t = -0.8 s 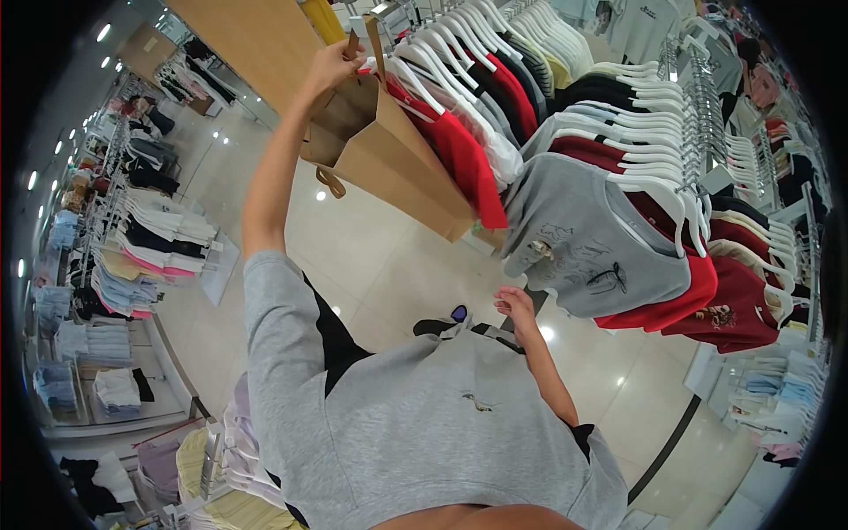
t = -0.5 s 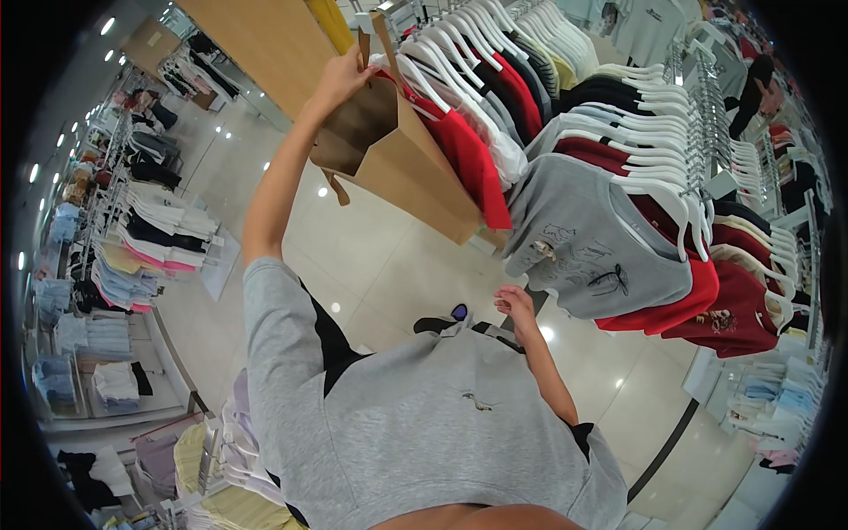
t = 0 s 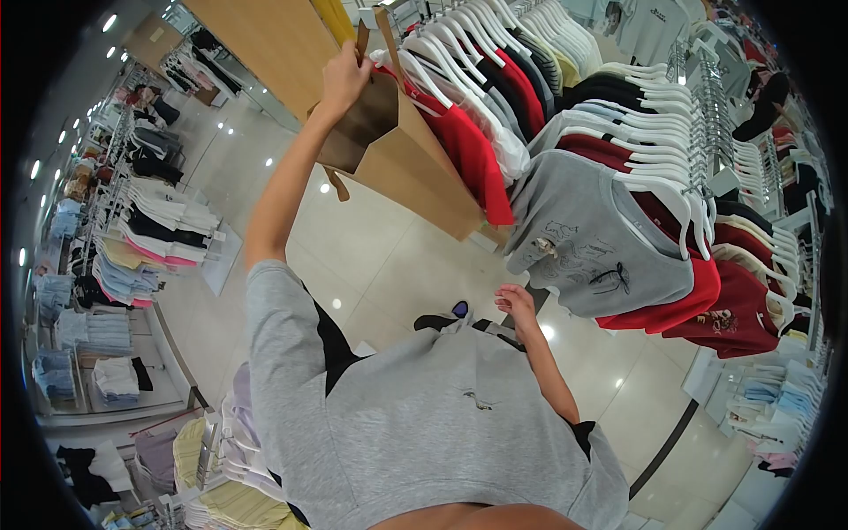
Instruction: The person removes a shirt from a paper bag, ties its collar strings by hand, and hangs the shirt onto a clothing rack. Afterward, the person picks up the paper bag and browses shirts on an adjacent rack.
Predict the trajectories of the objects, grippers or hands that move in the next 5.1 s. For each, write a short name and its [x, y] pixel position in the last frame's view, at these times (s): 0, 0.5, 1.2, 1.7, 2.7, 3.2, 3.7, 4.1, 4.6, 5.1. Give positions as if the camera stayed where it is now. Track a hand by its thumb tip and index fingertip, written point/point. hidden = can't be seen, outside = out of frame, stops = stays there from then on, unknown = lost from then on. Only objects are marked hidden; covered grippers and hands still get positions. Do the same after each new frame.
brown paper bag: [396, 154] [396, 157] [385, 151] [386, 138] [383, 135] [380, 139] [385, 132] [386, 130] [386, 135] [392, 138]
left hand: [370, 55]/[358, 49] [372, 63]/[362, 52] [367, 54]/[356, 46] [344, 23]/[337, 15] [366, 33]/[371, 32] outside outside outside outside outside/[396, 0]
right hand: [505, 292]/[501, 288] [420, 96]/[427, 86] [382, 50]/[393, 48] outside outside outside [406, 8]/[397, 15] [393, 36]/[400, 31] [408, 51]/[406, 52] [417, 67]/[423, 57]

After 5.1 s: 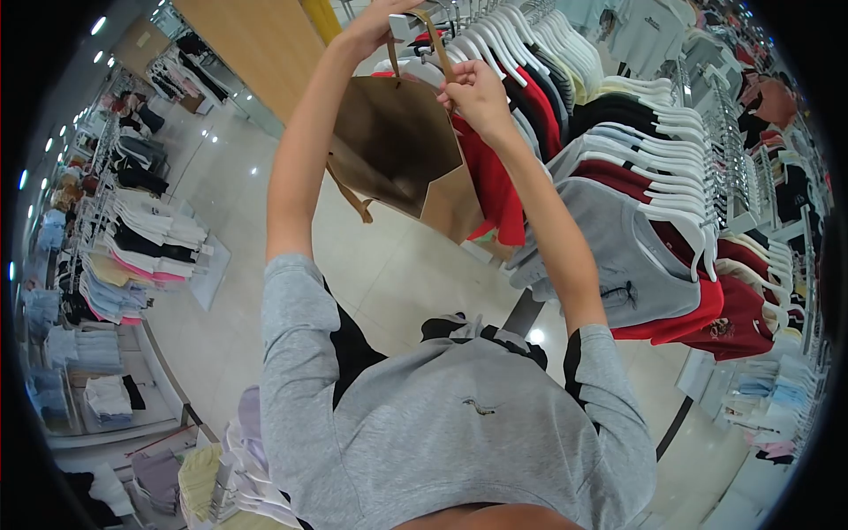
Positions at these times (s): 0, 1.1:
brown paper bag: [411, 159] [470, 178]
left hand: [414, 3]/[420, 8] [573, 238]/[573, 226]
right hand: [444, 85]/[450, 73] [690, 315]/[698, 310]

